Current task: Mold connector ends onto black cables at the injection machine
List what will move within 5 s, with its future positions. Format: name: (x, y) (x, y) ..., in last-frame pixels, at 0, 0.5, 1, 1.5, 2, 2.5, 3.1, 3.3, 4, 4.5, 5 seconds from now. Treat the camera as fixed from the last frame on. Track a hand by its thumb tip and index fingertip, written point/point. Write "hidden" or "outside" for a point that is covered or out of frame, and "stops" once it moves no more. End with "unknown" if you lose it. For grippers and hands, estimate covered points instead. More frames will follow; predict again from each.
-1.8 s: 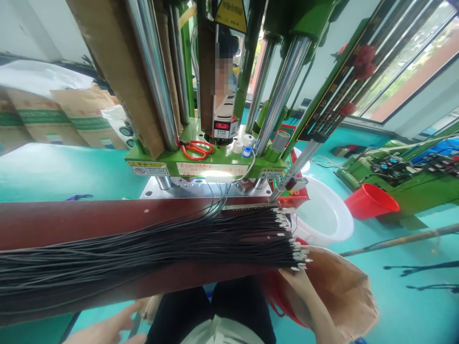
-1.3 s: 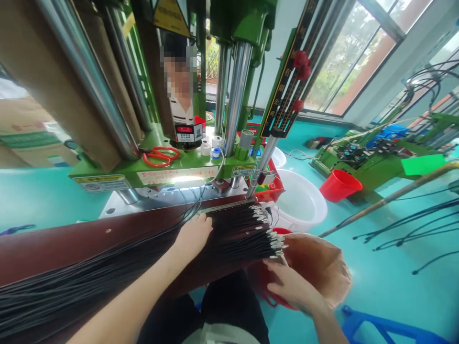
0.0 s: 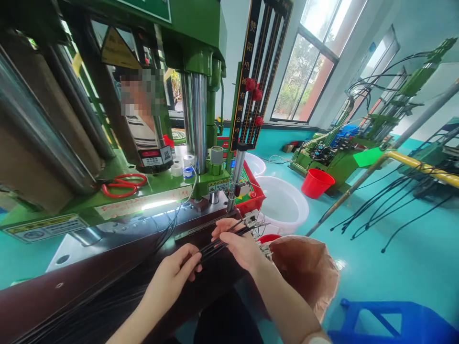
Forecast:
bunch of black cables with bare metal plugs: (212, 247) (212, 241) (214, 241) (220, 246) (223, 251) (223, 250) (224, 260) (225, 257) (223, 253) (208, 281) (209, 296)
left hand: (202, 253)/(199, 264) (197, 251)/(195, 258) (197, 254)/(196, 258) (199, 262)/(199, 266) (206, 251)/(206, 259) (200, 266)/(203, 263) (207, 270)/(206, 273) (201, 241)/(200, 241) (208, 249)/(203, 255) (215, 284)/(217, 286) (222, 258)/(226, 270)
right hand: (221, 236)/(219, 225) (239, 220)/(227, 218) (244, 217)/(229, 214) (253, 218)/(241, 212) (251, 227)/(244, 222) (252, 229)/(251, 225) (245, 238)/(237, 240) (245, 238)/(236, 238) (238, 226)/(227, 220) (198, 273)/(186, 282) (198, 268)/(180, 257)

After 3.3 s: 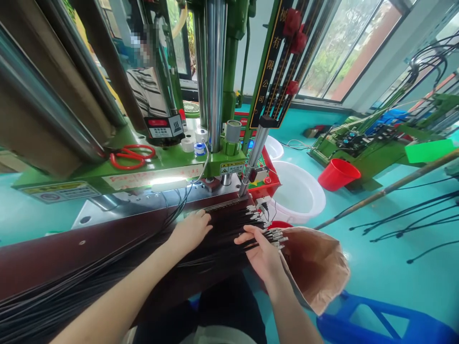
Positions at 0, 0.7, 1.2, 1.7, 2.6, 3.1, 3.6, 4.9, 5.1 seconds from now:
bunch of black cables with bare metal plugs: (233, 246) (231, 244) (213, 274) (214, 287) (188, 268) (209, 273) (208, 273) (204, 270) (206, 271)
slotted metal fixture bar: (217, 204) (217, 204) (217, 204) (217, 204) (215, 216) (228, 219) (223, 221) stops
left hand: (210, 223)/(209, 223) (216, 236)/(211, 241) (220, 280)/(223, 278) (230, 249)/(233, 260) (196, 239)/(203, 243) (226, 253)/(225, 257) (225, 251)/(224, 257) (209, 235)/(210, 238) (217, 241)/(214, 245)
right hand: (256, 230)/(247, 228) (251, 219)/(240, 209) (204, 263)/(190, 270) (204, 257)/(186, 242) (237, 227)/(238, 228) (238, 235)/(229, 227) (231, 240)/(226, 229) (233, 239)/(230, 223) (232, 241)/(229, 225)

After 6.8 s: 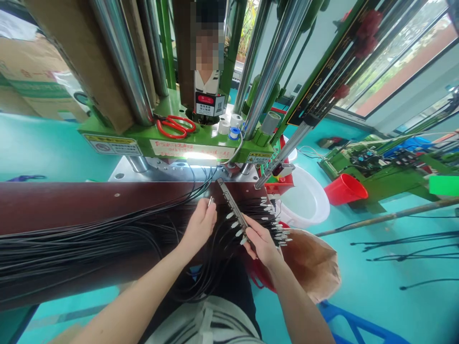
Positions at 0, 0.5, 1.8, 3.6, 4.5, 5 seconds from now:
bunch of black cables with bare metal plugs: (217, 241) (216, 242) (217, 241) (217, 215) stops
slotted metal fixture bar: (234, 209) (229, 209) (227, 211) (209, 194) stops
bunch of black cables with molded ends: (202, 186) (202, 186) (202, 186) (199, 181) (202, 183) (204, 174)
left hand: (220, 205)/(216, 212) (225, 211)/(217, 219) (222, 206)/(217, 216) (195, 188)/(193, 192) (201, 163)/(202, 163) (200, 156)/(202, 157)
right hand: (246, 227)/(240, 214) (245, 230)/(238, 216) (245, 232)/(239, 217) (203, 149)/(203, 151) (237, 164)/(234, 162) unknown

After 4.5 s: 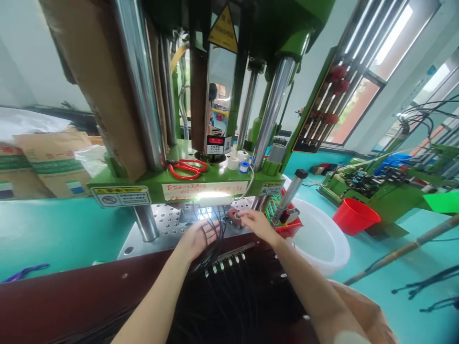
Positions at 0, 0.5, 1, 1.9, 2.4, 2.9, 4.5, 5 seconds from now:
bunch of black cables with bare metal plugs: (229, 283) (229, 283) (229, 283) (229, 283) (229, 283) (229, 283) (227, 236) (219, 233)
bunch of black cables with molded ends: (212, 244) (215, 235) (223, 238) (217, 298) outside outside (56, 237) (56, 237)
slotted metal fixture bar: hidden hidden hidden (194, 246) (217, 243) (219, 242) (227, 231) (227, 231)
left hand: (209, 221)/(210, 221) (209, 215)/(210, 215) (223, 222)/(226, 222) (228, 290)/(231, 296) outside (17, 238)/outside (233, 228)/(235, 229) (220, 217)/(221, 218)

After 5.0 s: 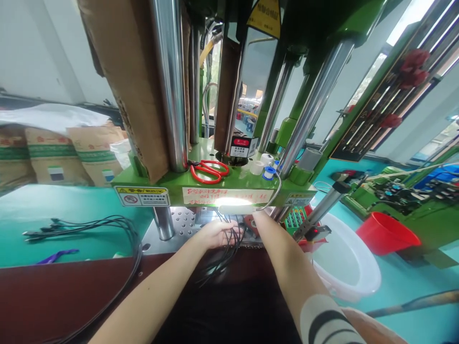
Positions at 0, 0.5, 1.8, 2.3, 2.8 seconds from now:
left hand: (237, 225)/(237, 225) (218, 217)/(214, 212) (218, 211)/(219, 211) (226, 212)/(226, 212) (226, 213)/(224, 211)

